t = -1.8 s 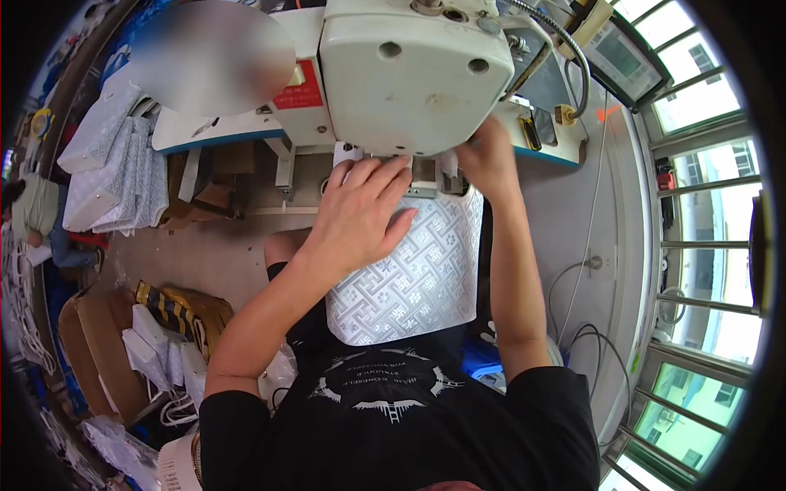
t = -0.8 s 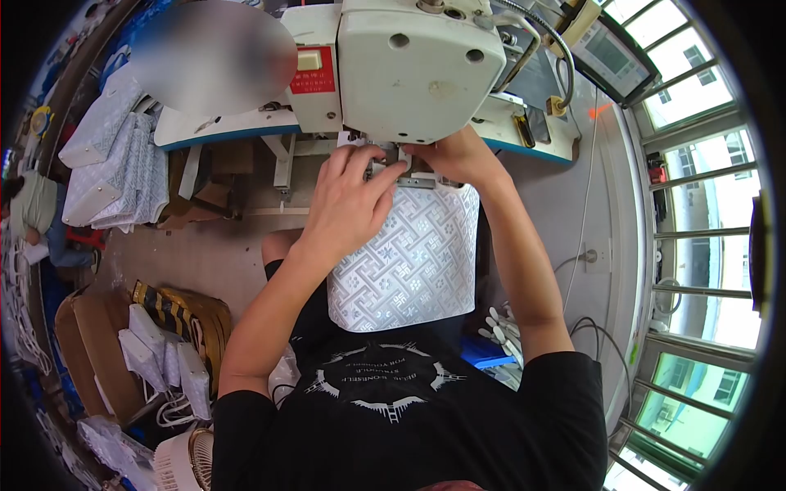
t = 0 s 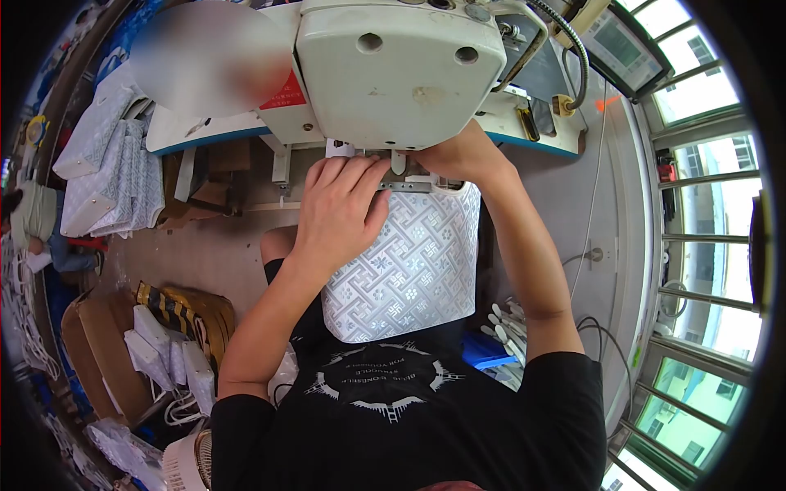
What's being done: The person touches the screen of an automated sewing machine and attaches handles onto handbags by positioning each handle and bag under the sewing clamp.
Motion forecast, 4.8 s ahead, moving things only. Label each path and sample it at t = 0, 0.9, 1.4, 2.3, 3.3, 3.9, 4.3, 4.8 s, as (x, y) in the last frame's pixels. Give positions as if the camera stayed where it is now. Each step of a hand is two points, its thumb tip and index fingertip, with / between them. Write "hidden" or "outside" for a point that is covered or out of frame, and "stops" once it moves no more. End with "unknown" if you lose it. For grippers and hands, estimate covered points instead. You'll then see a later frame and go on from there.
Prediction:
white patterned handbag: (405, 264) (406, 269) (407, 268) (402, 268) (409, 269) (399, 272) (404, 274) (418, 274)
left hand: (384, 193)/(386, 163) (387, 200)/(395, 169) (380, 201)/(384, 178) (378, 203)/(382, 182) (382, 203)/(384, 184) (381, 202)/(380, 184) (382, 203)/(384, 182) (398, 196)/(402, 161)
right hand: (409, 144)/(407, 136) (408, 143)/(400, 135) (422, 158)/(413, 147) (432, 112)/(418, 101) (408, 142)/(419, 153) (404, 139)/(410, 154) (419, 136)/(419, 141) (415, 139)/(411, 128)

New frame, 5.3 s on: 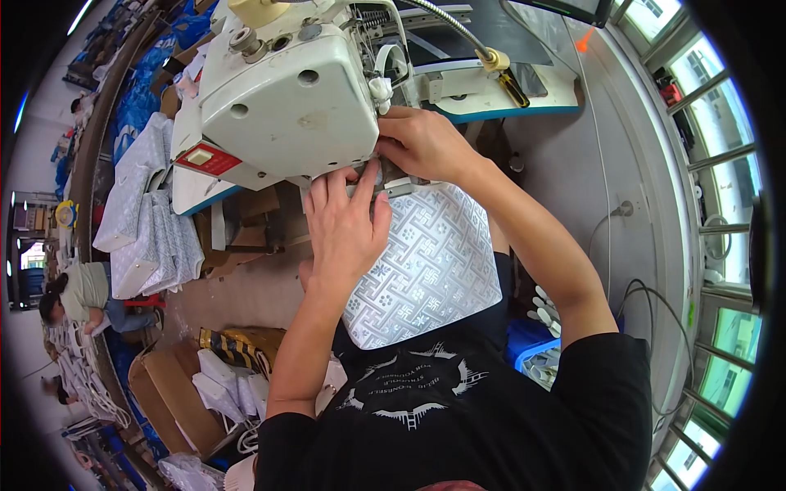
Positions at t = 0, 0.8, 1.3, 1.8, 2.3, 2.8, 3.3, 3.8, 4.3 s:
white patterned handbag: (424, 264) (409, 271) (401, 272) (397, 267) (396, 266) (401, 266) (396, 271) (383, 272) (380, 257)
left hand: (383, 198)/(374, 165) (366, 214)/(369, 186) (366, 211)/(365, 186) (358, 212)/(361, 184) (358, 207)/(358, 175) (369, 216)/(368, 182) (362, 213)/(361, 184) (360, 215)/(352, 196) (347, 212)/(344, 177)
right hand: (382, 146)/(374, 134) (386, 163)/(380, 162) (374, 159)/(369, 151) (380, 159)/(377, 151) (376, 162)/(374, 153) (394, 164)/(380, 147) (395, 163)/(383, 150) (383, 165)/(378, 149) (385, 151)/(389, 147)

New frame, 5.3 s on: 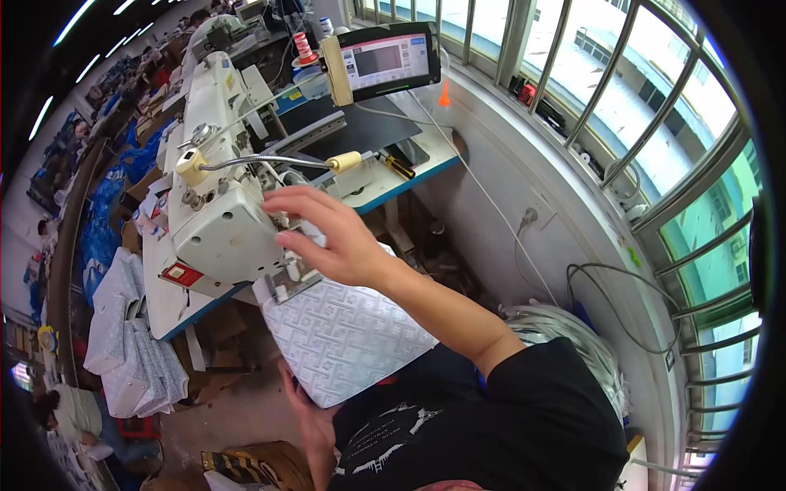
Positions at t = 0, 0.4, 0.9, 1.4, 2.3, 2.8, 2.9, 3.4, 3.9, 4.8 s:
white patterned handbag: (344, 331) (343, 333) (344, 341) (402, 370) (394, 358) (390, 352) (391, 353) (393, 356) (395, 359) (304, 371)
small white buckle tab: hidden hidden hidden (359, 281) (357, 281) (356, 281) (358, 280) (368, 279) (378, 278) hidden
black thread snips: hidden hidden hidden (372, 187) (382, 158) (376, 237) (373, 248) (290, 193) (346, 175) (388, 163)
left hand: (310, 382)/(294, 368) (352, 400)/(293, 371) (344, 393)/(292, 374) (378, 419)/(341, 386) unknown
right hand: (281, 241)/(270, 208) (260, 211)/(256, 187) (324, 261)/(319, 245) (395, 291)/(391, 283) (382, 174)/(384, 164) (377, 219)/(367, 223) (362, 227)/(352, 234) (273, 195)/(259, 207) (371, 248)/(378, 244) (395, 175)/(395, 162)

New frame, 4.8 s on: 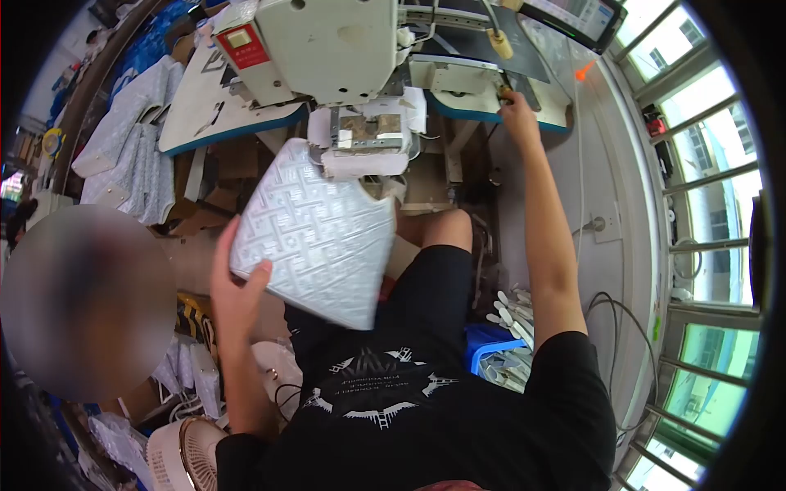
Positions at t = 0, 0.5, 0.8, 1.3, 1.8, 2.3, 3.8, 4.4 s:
white patterned handbag: (317, 239) (294, 296) (286, 296) (303, 281) (332, 293) (322, 279) stops
long white handle strap: hidden hidden hidden (550, 346) (714, 394) (425, 267) (425, 133) (441, 96)
left hand: (271, 266)/(241, 221) (329, 292)/(325, 271) (304, 240)/(296, 218) (318, 245)/(315, 220) (364, 260)/(378, 230) (405, 238)/(424, 235) (432, 201)/(449, 217) (398, 183)/(409, 205)
right hand: (502, 104)/(507, 93) (506, 146)/(504, 131) (571, 316)/(573, 303) (564, 371)/(568, 368) (707, 407)/(703, 390) (435, 314)/(421, 318) (429, 140)/(412, 121) (419, 152)/(405, 140)

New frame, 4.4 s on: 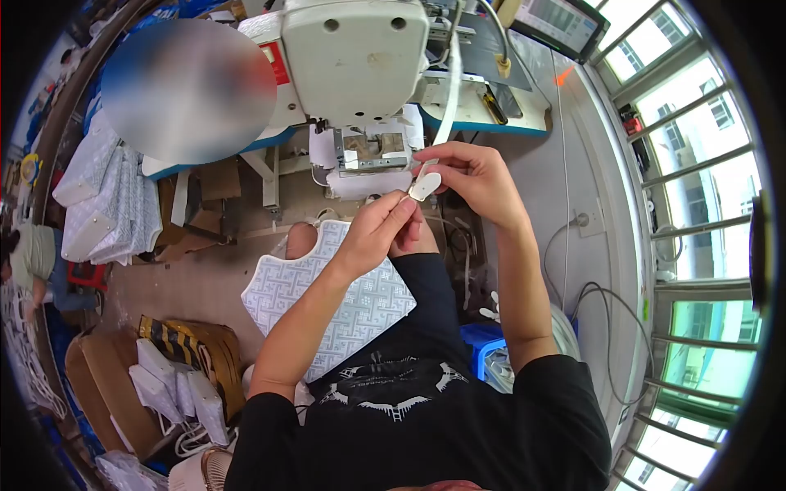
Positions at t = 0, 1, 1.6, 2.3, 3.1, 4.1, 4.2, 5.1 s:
white patterned handbag: (327, 297) (327, 297) (327, 297) (327, 297) (327, 297) (333, 292) (334, 296) (349, 258)
long white handle strap: (447, 117) (377, 141) (373, 142) (377, 134) (421, 59) (373, 143) stops
left hand: (408, 202)/(418, 221) (385, 200)/(368, 171) (390, 197)/(370, 172) (390, 193)/(366, 169) (390, 191)/(370, 170) (343, 230)/(326, 211) (326, 239)/(312, 230) (325, 203)/(310, 192)
right hand: (429, 171)/(415, 160) (389, 119)/(390, 108) (389, 123)/(381, 112) (383, 119)/(379, 112) (403, 153)/(383, 147) (416, 220)/(407, 215) (378, 231)/(374, 221) (411, 186)/(415, 187)

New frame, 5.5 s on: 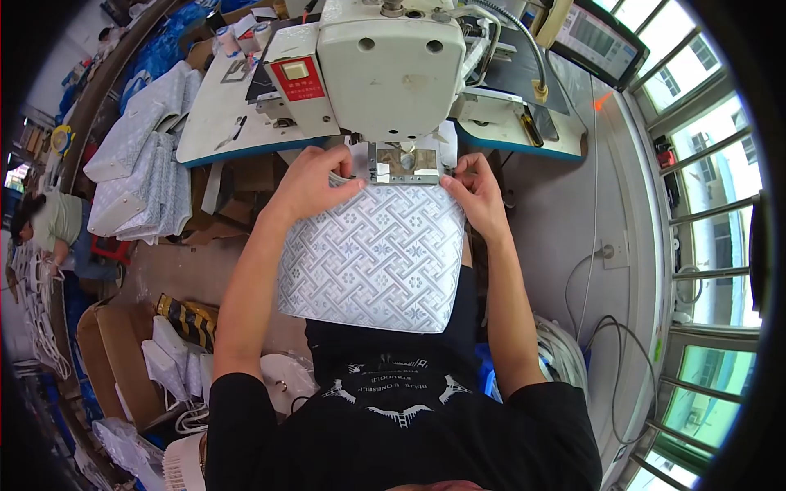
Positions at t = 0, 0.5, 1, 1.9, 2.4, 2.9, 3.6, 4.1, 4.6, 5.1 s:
left hand: (354, 188)/(340, 177) (352, 182)/(337, 176) (357, 182)/(334, 183) (346, 182)/(330, 179) (345, 183)/(329, 177) (343, 182)/(329, 172) (349, 186)/(332, 177) (402, 200)/(393, 174) (417, 184)/(404, 154) (408, 189)/(398, 159)
right hand: (442, 180)/(457, 174) (446, 176)/(454, 177) (444, 175)/(451, 179) (443, 176)/(454, 179) (444, 178)/(454, 182) (443, 192)/(447, 185) (448, 180)/(449, 182) (435, 132)/(442, 120) (431, 139)/(422, 121) (420, 143)/(415, 140)

